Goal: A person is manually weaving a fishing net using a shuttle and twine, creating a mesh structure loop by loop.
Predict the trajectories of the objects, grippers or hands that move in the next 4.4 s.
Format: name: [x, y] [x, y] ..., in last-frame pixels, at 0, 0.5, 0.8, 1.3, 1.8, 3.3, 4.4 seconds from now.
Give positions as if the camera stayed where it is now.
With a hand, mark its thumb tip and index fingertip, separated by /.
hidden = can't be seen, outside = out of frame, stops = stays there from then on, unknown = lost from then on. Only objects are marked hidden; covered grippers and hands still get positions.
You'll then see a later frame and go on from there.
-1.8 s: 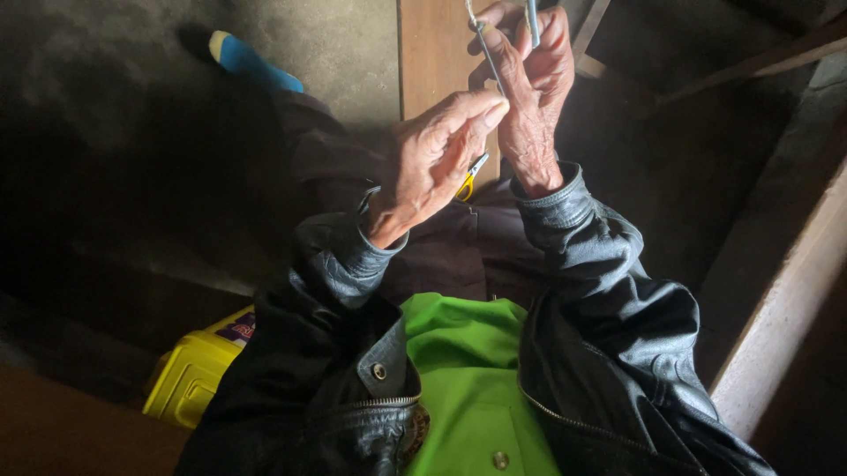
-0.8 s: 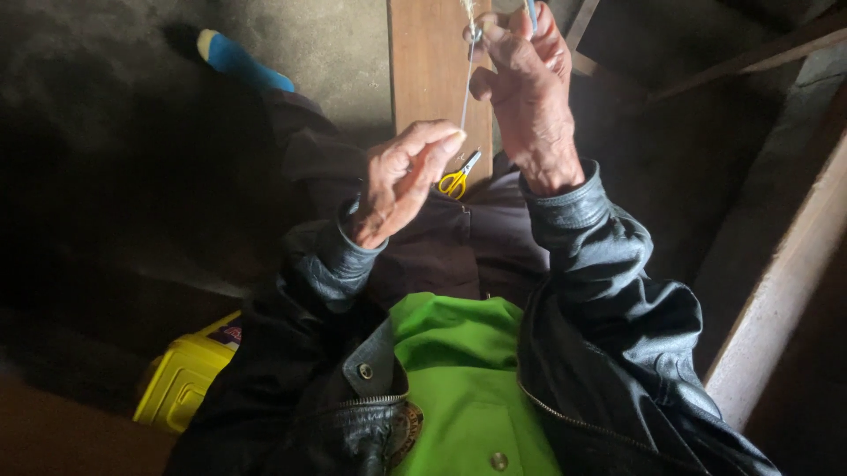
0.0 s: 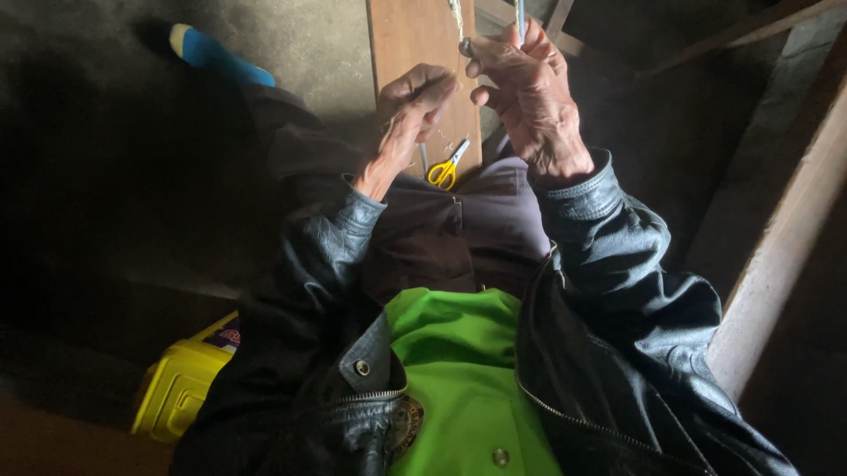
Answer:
orange netting shuttle wound with white twine: [423, 153] [446, 130] hidden hidden hidden hidden hidden
left hand: [450, 84]/[453, 82] [461, 41]/[484, 57] [491, 79]/[493, 73] [465, 97]/[494, 88] [402, 50]/[411, 44] [492, 43]/[487, 45] [411, 86]/[415, 93]
right hand: [487, 39]/[507, 46] [490, 54]/[513, 60] [501, 57]/[484, 42] [486, 68]/[502, 71] [472, 69]/[491, 85] [467, 86]/[476, 61] [472, 72]/[494, 92]

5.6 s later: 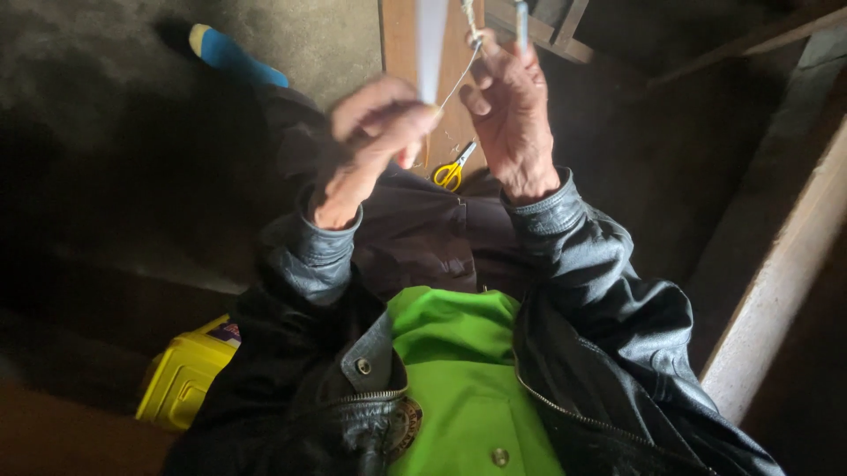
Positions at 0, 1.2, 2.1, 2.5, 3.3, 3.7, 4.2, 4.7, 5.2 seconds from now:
orange netting shuttle wound with white twine: [430, 59] [317, 5] [331, 11] [329, 10] [389, 21] [393, 19] [382, 20] [405, 38] [434, 44]
fishing net cord with metal sinkers: [475, 40] [436, 38] [449, 49] [448, 44] [444, 58] [451, 62] [459, 55] [457, 57] [465, 69]
left hand: [433, 115]/[428, 121] [356, 17]/[364, 6] [381, 21]/[374, 12] [387, 17]/[379, 18] [394, 32]/[397, 15] [402, 29]/[398, 24] [389, 33]/[389, 22] [399, 29]/[406, 19] [437, 41]/[443, 35]
right hand: [493, 57]/[508, 58] [457, 47]/[470, 51] [464, 61]/[482, 67] [466, 53]/[478, 59] [459, 63]/[488, 75] [466, 69]/[490, 78] [473, 58]/[494, 70] [471, 61]/[495, 78] [480, 74]/[487, 71]

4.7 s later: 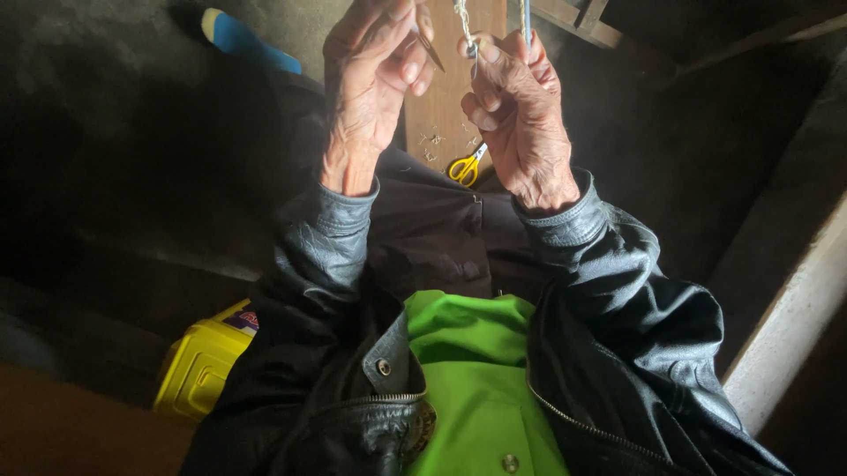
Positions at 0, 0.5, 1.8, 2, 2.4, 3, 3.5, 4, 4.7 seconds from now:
orange netting shuttle wound with white twine: [416, 29] [448, 33] [409, 36] [405, 40] [398, 38] [396, 39] [406, 34] [309, 87] [321, 72]
fishing net cord with metal sinkers: [471, 49] [481, 61] [458, 62] [456, 63] [446, 68] [449, 58] [456, 71] [463, 63] [459, 62]
left hand: [410, 19]/[417, 9] [451, 31]/[457, 24] [411, 60]/[417, 36] [409, 70]/[421, 49] [419, 44]/[419, 29] [416, 46]/[416, 24] [359, 111]/[429, 59] [387, 96]/[394, 83] [392, 64]/[392, 50]
right hand: [487, 54]/[512, 72] [497, 67]/[504, 62] [473, 61]/[486, 52] [473, 68]/[493, 66] [465, 60]/[477, 55] [464, 67]/[483, 63] [472, 77]/[489, 81] stops

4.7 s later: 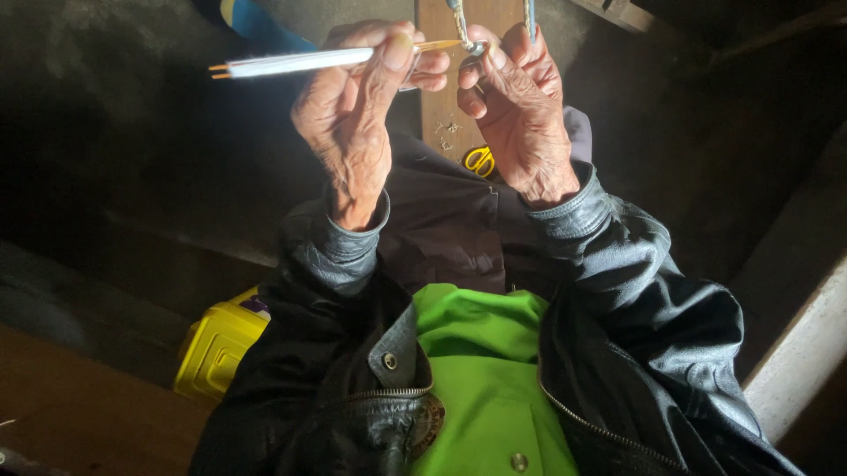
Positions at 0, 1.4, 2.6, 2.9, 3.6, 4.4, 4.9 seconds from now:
orange netting shuttle wound with white twine: [331, 58] [342, 41] [345, 40] [342, 35] [357, 27] [389, 57] [391, 40]
left hand: [404, 50]/[404, 35] [409, 34]/[410, 21] [406, 36]/[411, 18] [404, 30]/[408, 15] [417, 28]/[420, 22] [423, 57]/[444, 57] [406, 48]/[422, 44]
right hand: [490, 58]/[514, 67] [494, 59]/[512, 60] [495, 56]/[514, 65] [497, 58]/[515, 64] [495, 61]/[513, 70] [493, 70]/[518, 81] [491, 72]/[516, 84]

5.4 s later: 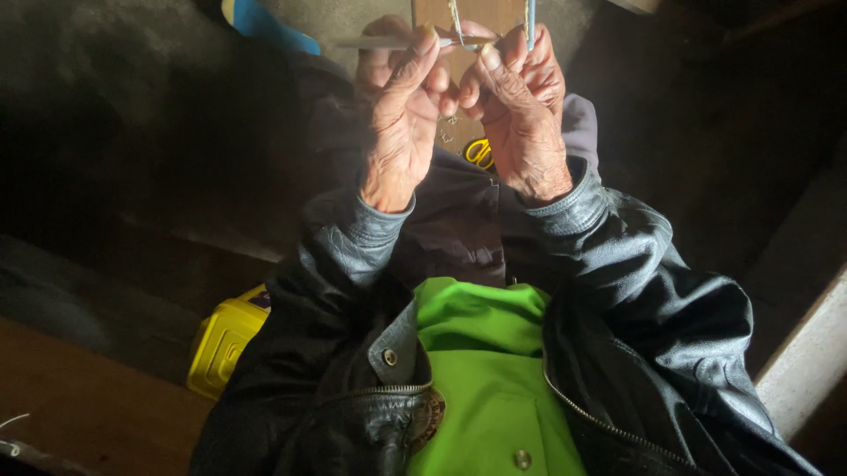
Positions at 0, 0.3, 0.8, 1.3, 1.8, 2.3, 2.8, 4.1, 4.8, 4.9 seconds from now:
orange netting shuttle wound with white twine: [417, 44] [445, 50] [455, 51] [468, 38] [490, 2] [476, 2] [433, 82] [411, 35] [375, 41] [365, 49]
fishing net cord with metal sinkers: [471, 46] [472, 41] [472, 44] [482, 37] [512, 23] [488, 31] [479, 28] [474, 20] stops
left hand: [435, 48]/[422, 44] [460, 48]/[450, 51] [409, 69]/[408, 67] [446, 63]/[437, 47] [471, 40]/outside [474, 38]/[467, 20] [427, 71]/[454, 58] [473, 58]/[466, 29] [452, 44]/[434, 45] [458, 47]/[432, 38]
right hand: [486, 59]/[508, 68] [489, 60]/[512, 71] [489, 58]/[510, 71] [499, 50]/[521, 61] [492, 47]/[520, 61] [494, 42]/[521, 56] [500, 42]/[526, 55] [496, 42]/[520, 49] [491, 40]/[513, 55] [492, 38]/[513, 53]

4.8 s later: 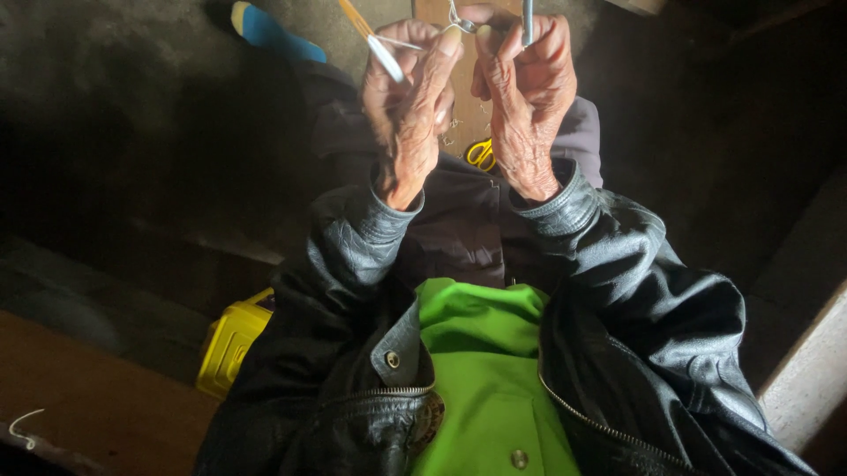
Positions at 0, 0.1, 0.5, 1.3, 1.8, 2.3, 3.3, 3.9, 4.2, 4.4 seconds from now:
orange netting shuttle wound with white twine: [373, 44] [363, 51] [383, 62] [371, 67] [365, 37] [376, 31] [350, 49] [362, 30] [372, 28] [363, 37]
fishing net cord with metal sinkers: [466, 25] [465, 23] [468, 23] [470, 17] [471, 16] [471, 8] [465, 22] [462, 21] [462, 27] [456, 36]
left hand: [448, 45]/[431, 46] [454, 48]/[429, 40] [445, 65]/[451, 38] [454, 62]/[447, 45] [447, 40]/[455, 19] [454, 41]/[453, 36] [433, 45]/[439, 49] [425, 49]/[416, 65] [418, 48]/[447, 49] [409, 61]/[435, 66]
right hand: [488, 40]/[509, 55] [488, 39]/[509, 53] [489, 37]/[510, 48] [492, 36]/[510, 48] [495, 36]/[504, 48] [497, 31]/[504, 39] [478, 42]/[503, 47] [475, 36]/[493, 53] [472, 40]/[496, 57] [462, 47]/[485, 62]

